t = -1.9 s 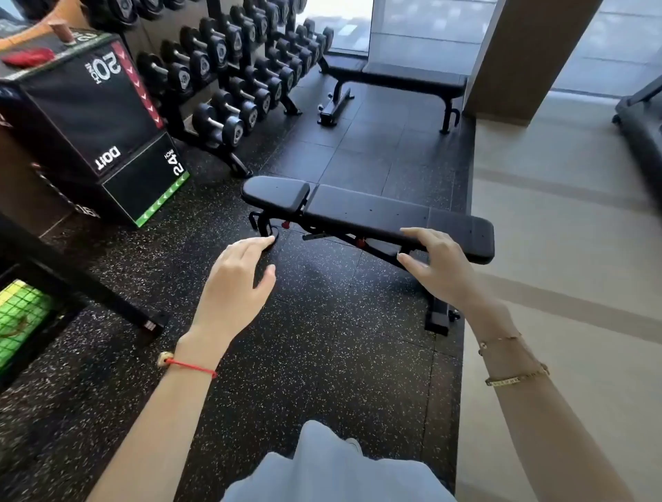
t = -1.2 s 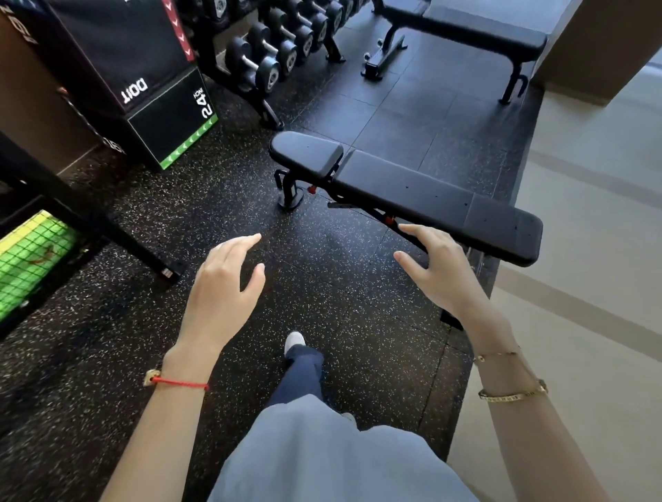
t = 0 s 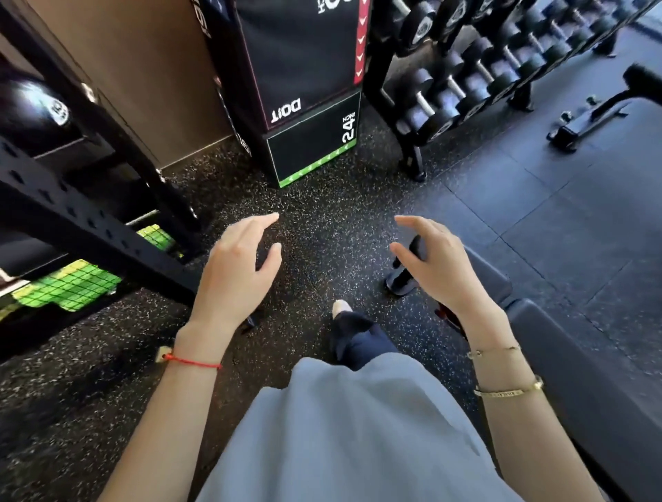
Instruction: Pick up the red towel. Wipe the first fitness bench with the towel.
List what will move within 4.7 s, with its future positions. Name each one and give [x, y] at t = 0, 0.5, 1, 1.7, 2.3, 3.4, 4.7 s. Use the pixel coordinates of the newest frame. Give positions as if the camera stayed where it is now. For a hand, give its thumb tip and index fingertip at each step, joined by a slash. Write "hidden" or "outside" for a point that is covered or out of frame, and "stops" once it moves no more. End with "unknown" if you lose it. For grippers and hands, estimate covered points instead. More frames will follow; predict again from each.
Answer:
red towel: outside outside outside outside outside outside [346, 68]
left hand: [275, 245]/[276, 216] [253, 75]/[250, 55] outside outside outside outside [313, 23]/[321, 26]
right hand: [394, 245]/[397, 219] [336, 66]/[337, 52] outside outside outside outside [345, 54]/[352, 59]

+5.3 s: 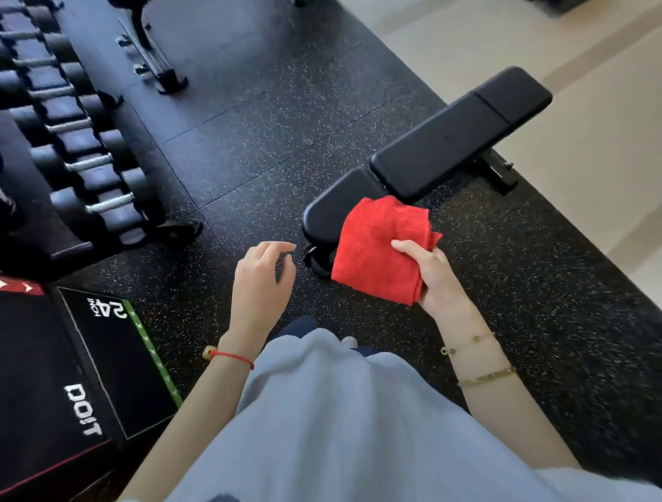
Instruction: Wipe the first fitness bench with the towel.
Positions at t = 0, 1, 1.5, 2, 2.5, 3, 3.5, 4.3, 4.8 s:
red towel: [384, 250] [412, 143] [407, 167] [370, 186] [367, 188] [369, 190] [366, 199] [365, 198] [353, 207]
left hand: [284, 259]/[290, 250] [336, 162]/[337, 159] [344, 192]/[341, 191] [326, 210]/[324, 208] [323, 218]/[320, 214] [326, 221]/[321, 214] [324, 221]/[322, 214] [324, 222]/[318, 217] [319, 227]/[312, 222]
right hand: [391, 243]/[389, 237] [409, 145]/[413, 139] [402, 163]/[402, 163] [368, 181]/[369, 179] [359, 197]/[353, 187] [359, 209]/[349, 189] [361, 216]/[350, 196] [358, 209]/[348, 193] [350, 215]/[338, 205]

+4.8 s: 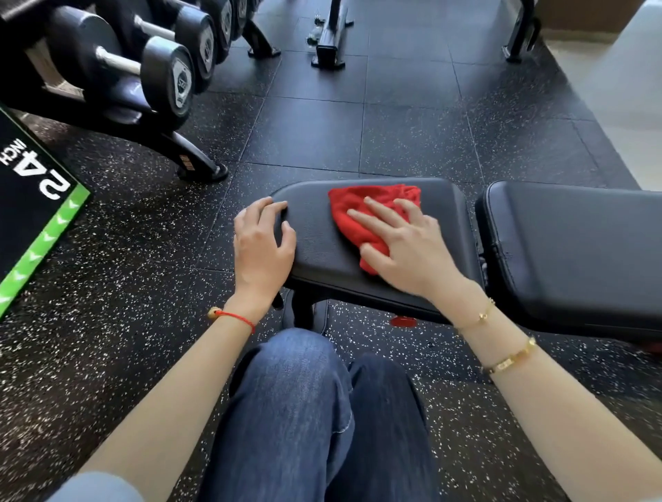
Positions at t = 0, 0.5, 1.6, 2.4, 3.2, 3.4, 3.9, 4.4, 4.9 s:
red towel: [374, 223] [368, 235] [405, 238] [361, 188] [316, 238] [379, 226] [407, 250] [425, 210] [512, 218]
left hand: [284, 225]/[282, 207] [283, 225]/[282, 208] [281, 226]/[281, 210] [280, 233]/[268, 208] [270, 247]/[265, 223] [275, 248]/[273, 225] [342, 246]/[353, 222] [354, 251]/[367, 229] [428, 218]/[432, 204]
right hand: [363, 245]/[354, 211] [362, 258]/[351, 226] [386, 253]/[385, 221] [338, 200]/[342, 168] [307, 273]/[295, 232] [372, 245]/[365, 211] [398, 277]/[390, 243] [412, 226]/[409, 203] [517, 229]/[514, 209]

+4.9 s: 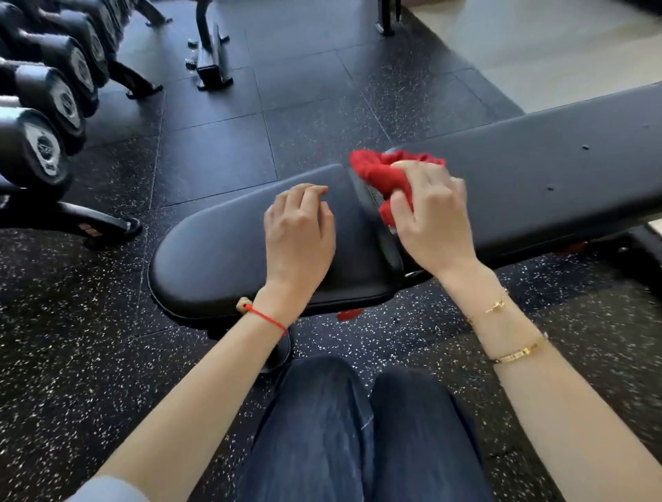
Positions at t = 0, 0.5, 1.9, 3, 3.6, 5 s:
red towel: [393, 180] [442, 176] [524, 169] [511, 157] [495, 165] [491, 184]
left hand: [320, 207]/[322, 191] [363, 220]/[353, 201] [469, 216]/[458, 196] [453, 211]/[446, 202] [450, 214]/[445, 202] [435, 209]/[417, 190]
right hand: [399, 189]/[393, 170] [416, 207]/[429, 161] [499, 203]/[486, 164] [483, 191]/[469, 157] [479, 196]/[459, 163] [488, 217]/[462, 183]

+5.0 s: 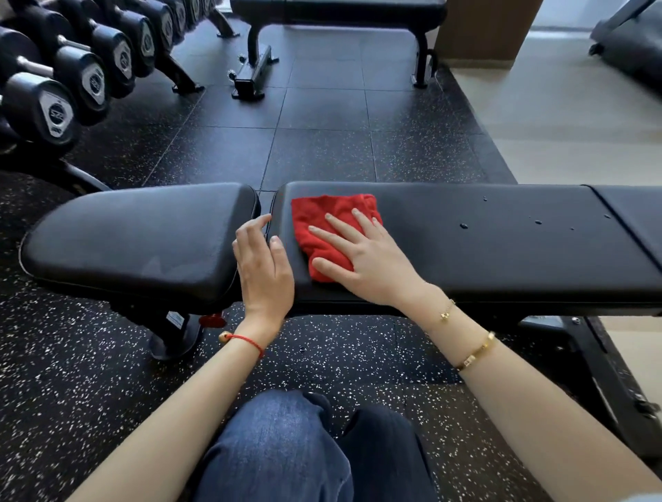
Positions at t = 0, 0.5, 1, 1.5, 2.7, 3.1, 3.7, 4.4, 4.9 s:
red towel: [334, 232] [376, 243] [370, 219] [316, 211] [309, 219] [393, 213] [457, 214] [450, 206] [480, 216]
left hand: [272, 240]/[269, 220] [288, 251]/[291, 236] [283, 245]/[284, 232] [225, 252]/[231, 243] [226, 256]/[231, 246] [258, 250]/[270, 236] [348, 246]/[352, 239] [346, 248]/[350, 239] [344, 251]/[351, 240]
right hand: [317, 261]/[312, 225] [355, 275]/[352, 236] [341, 243]/[343, 210] [282, 241]/[287, 204] [271, 252]/[280, 211] [356, 235]/[371, 202] [415, 230]/[430, 201] [408, 222]/[419, 193] [439, 228]/[453, 200]

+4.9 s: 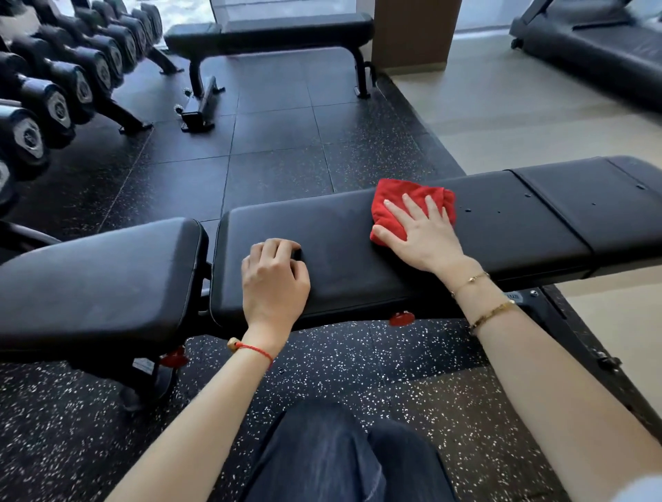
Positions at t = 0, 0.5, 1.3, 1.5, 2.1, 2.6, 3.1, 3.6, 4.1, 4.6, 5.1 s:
red towel: [412, 211] [379, 228] [389, 218] [392, 234] [410, 221] [414, 211] [442, 205] [449, 210] [448, 214] [453, 222] [442, 234]
left hand: [289, 266]/[295, 254] [294, 263]/[293, 252] [294, 260]/[294, 250] [292, 259]/[296, 250] [333, 255]/[335, 246] [335, 254]/[340, 246] [333, 253]/[335, 245] [385, 256]/[371, 242] stops
right hand: [376, 229]/[387, 201] [350, 259]/[357, 220] [349, 238]/[359, 201] [367, 265]/[360, 223] [396, 244]/[381, 213] [393, 235]/[379, 203] [422, 227]/[411, 195] [431, 230]/[419, 199] [438, 231]/[422, 205] [448, 243]/[428, 214] [438, 259]/[416, 230]

